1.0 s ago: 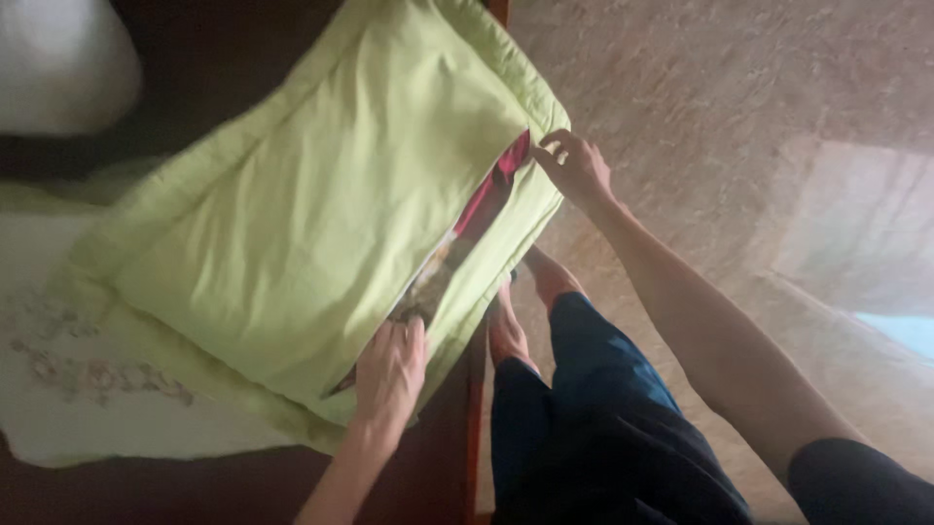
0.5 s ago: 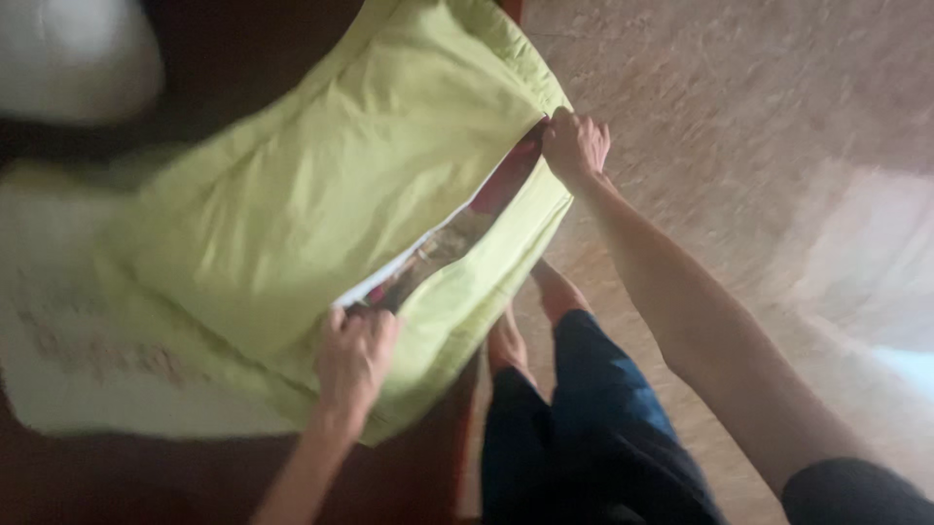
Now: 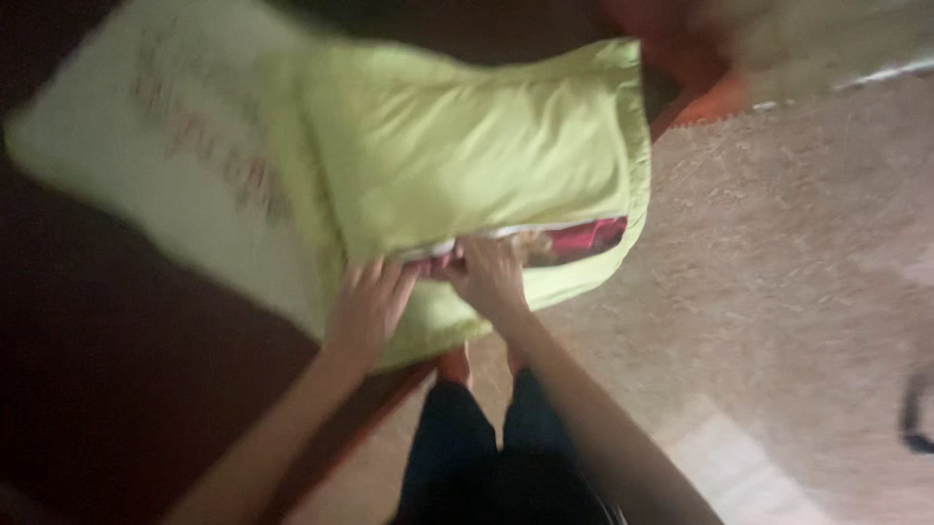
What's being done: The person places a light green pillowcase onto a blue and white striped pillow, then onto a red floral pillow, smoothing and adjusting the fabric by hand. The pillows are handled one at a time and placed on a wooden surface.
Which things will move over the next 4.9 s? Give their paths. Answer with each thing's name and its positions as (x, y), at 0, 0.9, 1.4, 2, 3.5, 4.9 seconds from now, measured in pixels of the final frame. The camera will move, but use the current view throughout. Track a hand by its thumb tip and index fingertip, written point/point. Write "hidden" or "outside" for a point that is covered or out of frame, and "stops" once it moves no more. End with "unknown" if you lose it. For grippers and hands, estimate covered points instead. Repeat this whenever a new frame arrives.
light green zippered pillow with embroidered front: (467, 190) (394, 198) (397, 185) (387, 164) (429, 175) (397, 163)
left hand: (401, 293)/(412, 264) (366, 315)/(361, 284) (382, 269)/(374, 260) (363, 267)/(361, 256) (441, 240)/(444, 235) (517, 234)/(519, 230)
right hand: (451, 264)/(463, 254) (403, 294)/(404, 285) (400, 257)/(404, 253) (406, 256)/(409, 256) (497, 235)/(498, 233) (556, 230)/(555, 231)

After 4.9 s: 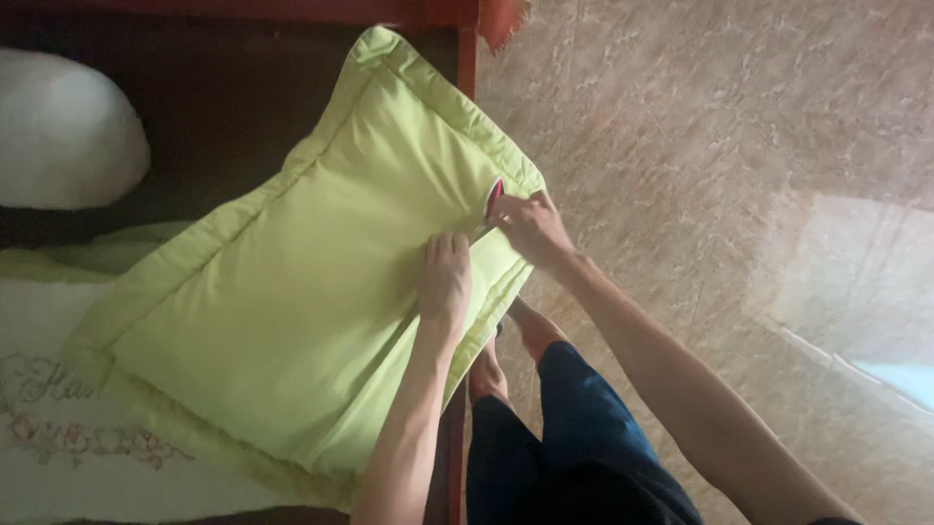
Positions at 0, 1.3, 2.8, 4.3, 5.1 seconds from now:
light green zippered pillow with embroidered front: (321, 284) (337, 296) (280, 155) (272, 133) (272, 133)
left hand: (463, 250)/(461, 246) (212, 447)/(159, 408) (174, 171)/(124, 154) (141, 425)/(82, 451) (184, 436)/(123, 453)
right hand: (493, 216)/(494, 217) (456, 335)/(438, 294) (295, 122)/(297, 74) (195, 361)/(157, 331) (267, 439)/(258, 403)

